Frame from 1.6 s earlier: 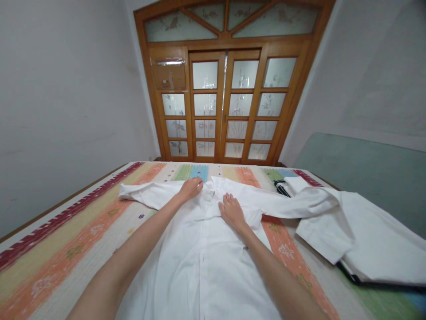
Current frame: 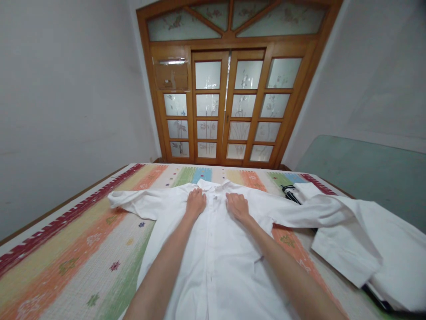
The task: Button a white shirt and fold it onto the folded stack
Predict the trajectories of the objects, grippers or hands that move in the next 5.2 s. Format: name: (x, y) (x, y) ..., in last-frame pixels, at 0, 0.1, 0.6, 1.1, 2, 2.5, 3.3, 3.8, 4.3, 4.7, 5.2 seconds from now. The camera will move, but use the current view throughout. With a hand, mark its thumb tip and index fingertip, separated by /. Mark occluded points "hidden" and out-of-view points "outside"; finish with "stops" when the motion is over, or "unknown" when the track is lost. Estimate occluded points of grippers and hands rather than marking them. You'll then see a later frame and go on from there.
white button-up shirt: (210, 240) (209, 236) (212, 236) (213, 235) (213, 233) (212, 236) (212, 242) (216, 233) (216, 235) (214, 228) (215, 229)
left hand: (203, 195)/(202, 191) (202, 195)/(202, 189) (205, 196)/(208, 190) (208, 195)/(208, 188) (208, 184)/(208, 182) (204, 200)/(203, 194) (168, 205)/(165, 201) (176, 210)/(170, 198) (207, 221)/(202, 209) (214, 230)/(207, 223) (212, 229)/(207, 231)
right hand: (227, 194)/(226, 196) (230, 185)/(227, 189) (227, 189)/(223, 188) (228, 187)/(226, 184) (225, 185)/(224, 183) (226, 192)/(224, 189) (259, 213)/(258, 207) (255, 205)/(261, 197) (237, 195)/(233, 191) (214, 187)/(212, 186) (210, 185)/(211, 186)

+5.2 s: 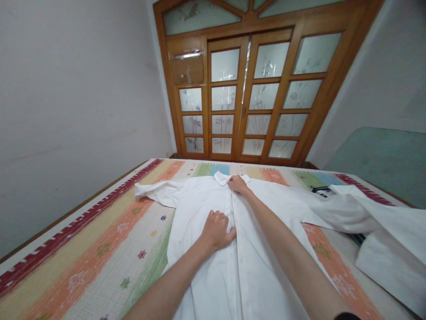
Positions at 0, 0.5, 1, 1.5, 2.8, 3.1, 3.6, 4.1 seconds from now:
white button-up shirt: (235, 228) (234, 227) (236, 236) (240, 250) (247, 288) (247, 290) (244, 280) (247, 281)
left hand: (233, 228)/(228, 230) (232, 230)/(230, 233) (231, 229)/(229, 230) (182, 303)/(184, 264) outside outside outside outside
right hand: (229, 182)/(229, 183) (231, 180)/(230, 178) (245, 226)/(241, 212) outside outside outside outside outside

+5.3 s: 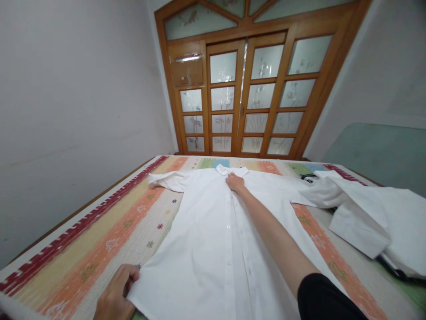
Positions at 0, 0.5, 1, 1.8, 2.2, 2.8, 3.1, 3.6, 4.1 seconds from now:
white button-up shirt: (233, 219) (234, 218) (238, 221) (240, 224) (239, 223) (241, 223) (241, 224) (242, 228) (244, 230)
left hand: (137, 285)/(135, 284) (130, 292)/(137, 288) (230, 278)/(217, 279) (238, 278)/(234, 282) (244, 277)/(238, 281) (228, 276)/(229, 247) outside/(231, 262) outside/(228, 287) outside
right hand: (228, 179)/(228, 179) (231, 178)/(230, 177) (232, 214)/(235, 210) (235, 208)/(234, 201) (240, 208)/(234, 204) (245, 223)/(234, 215) (256, 259)/(241, 252) outside (265, 301)/(260, 304)

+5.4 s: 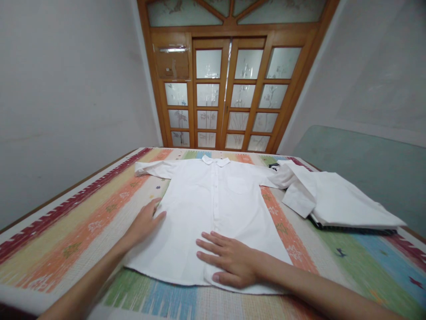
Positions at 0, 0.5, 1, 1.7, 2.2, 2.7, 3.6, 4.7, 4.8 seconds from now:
left hand: (165, 212)/(162, 201) (164, 199)/(162, 193) (184, 192)/(181, 185) (209, 178)/(208, 180) (215, 183)/(216, 180) (219, 182)/(215, 182) (215, 182)/(213, 185) (212, 163)/(212, 164) (212, 162)/(212, 164)
right hand: (218, 284)/(198, 257) (218, 287)/(199, 257) (221, 300)/(198, 272) (217, 278)/(200, 272) (217, 179)/(214, 180) (213, 166)/(215, 166) (215, 163)/(214, 165) stops

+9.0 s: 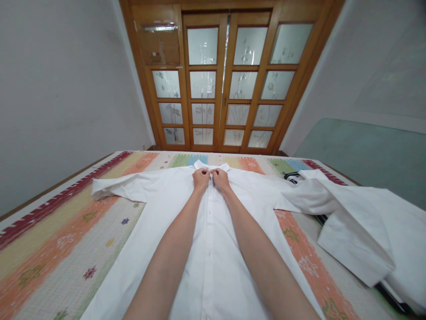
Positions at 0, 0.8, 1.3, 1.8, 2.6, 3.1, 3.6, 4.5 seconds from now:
white button-up shirt: (210, 220) (210, 221) (210, 221) (209, 226) (210, 231) stops
left hand: (208, 172)/(210, 173) (207, 175)/(205, 169) (201, 176)/(203, 173) (204, 188)/(204, 181) (194, 193)/(185, 184) (182, 196)/(177, 188) (205, 196)/(207, 191) (201, 195)/(209, 194)

